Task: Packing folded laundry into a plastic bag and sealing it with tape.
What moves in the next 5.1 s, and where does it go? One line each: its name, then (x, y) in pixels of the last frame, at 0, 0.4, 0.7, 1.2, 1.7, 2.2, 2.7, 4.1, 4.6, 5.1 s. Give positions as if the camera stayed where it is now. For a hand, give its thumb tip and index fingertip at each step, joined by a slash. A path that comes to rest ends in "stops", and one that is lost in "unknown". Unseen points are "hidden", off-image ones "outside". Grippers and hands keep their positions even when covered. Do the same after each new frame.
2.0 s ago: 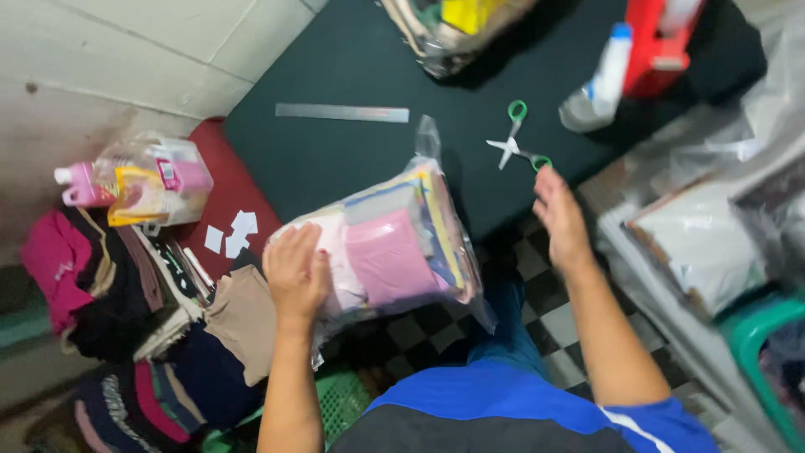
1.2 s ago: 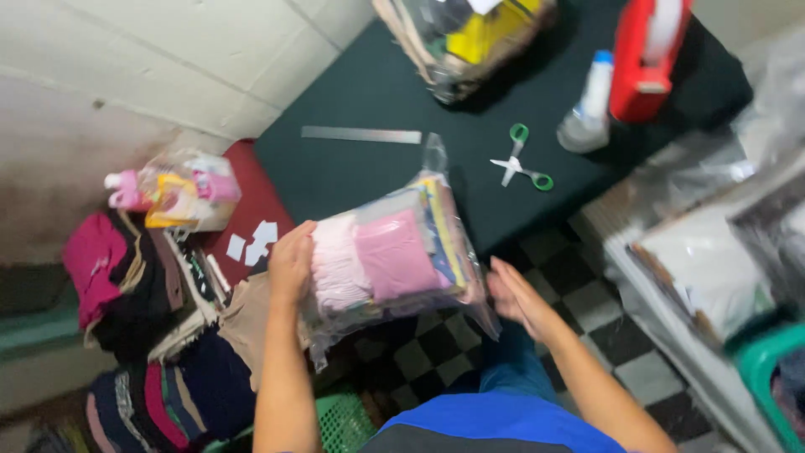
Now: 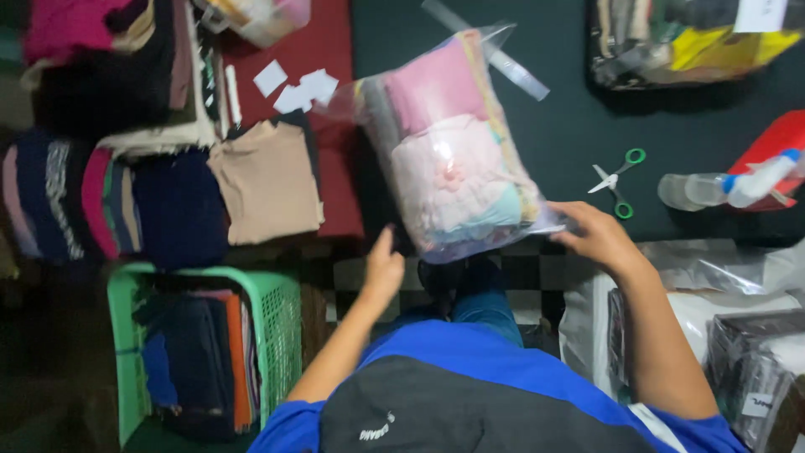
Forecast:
clear plastic bag of folded pink and pastel laundry: (449, 148) (437, 156) (438, 156) (417, 170) (418, 170) (453, 164) (476, 97) (457, 157) (468, 178) (468, 164)
metal ruler: (485, 49) (485, 49) (485, 49) (485, 49) (485, 49) (485, 49) (479, 28) (519, 111) (588, 158) (558, 194)
left hand: (400, 251)/(388, 220) (436, 277)/(413, 238) (444, 261)/(410, 232) (439, 251)/(399, 218) (440, 243)/(403, 204) (455, 245)/(412, 198) (465, 189)/(424, 139) (387, 173)/(387, 154) (473, 260)/(474, 261) (545, 270)/(545, 270)
right hand: (555, 243)/(547, 208) (581, 219)/(573, 210) (563, 221)/(568, 196) (449, 243)/(450, 214) (449, 252)/(453, 222) (578, 194)/(587, 175) (517, 95)/(515, 72) (514, 198)/(505, 170) (580, 231)/(575, 216) (562, 248)/(559, 237)

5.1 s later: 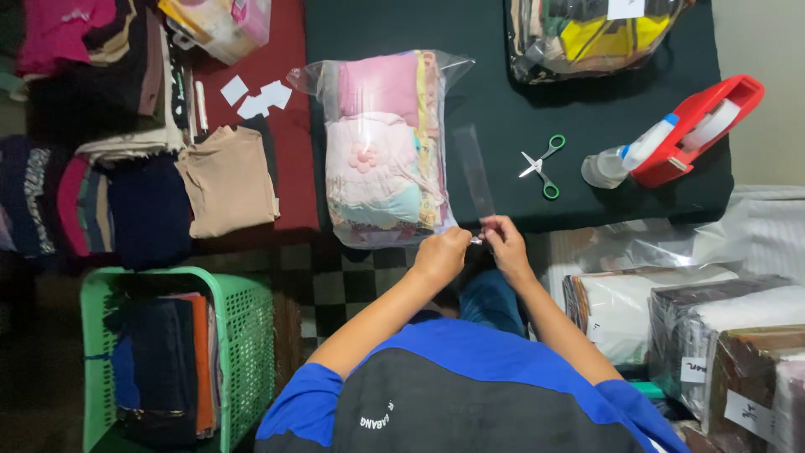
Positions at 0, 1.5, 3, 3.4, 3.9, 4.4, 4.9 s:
metal ruler: (474, 176) (494, 150) (494, 150) (487, 141) (464, 164) (456, 215) (452, 199)
right hand: (487, 228)/(483, 219) (465, 251)/(466, 244) (480, 237)/(480, 226) (488, 208)/(492, 201) (491, 213)/(489, 207) (474, 241)/(467, 237) (469, 239)/(466, 236)

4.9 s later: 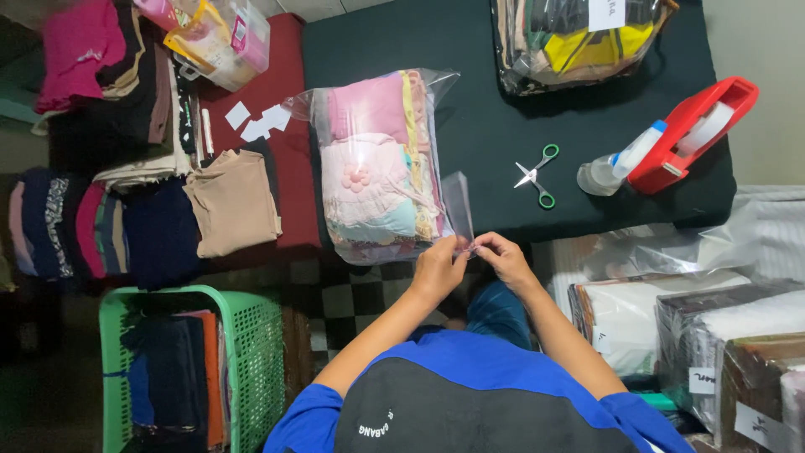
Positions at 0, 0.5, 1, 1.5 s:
metal ruler: (458, 210) (456, 218) (436, 239) (433, 254)
right hand: (477, 249)/(474, 246) (469, 246)/(468, 242) (462, 262)/(463, 245) (460, 263)/(457, 248)

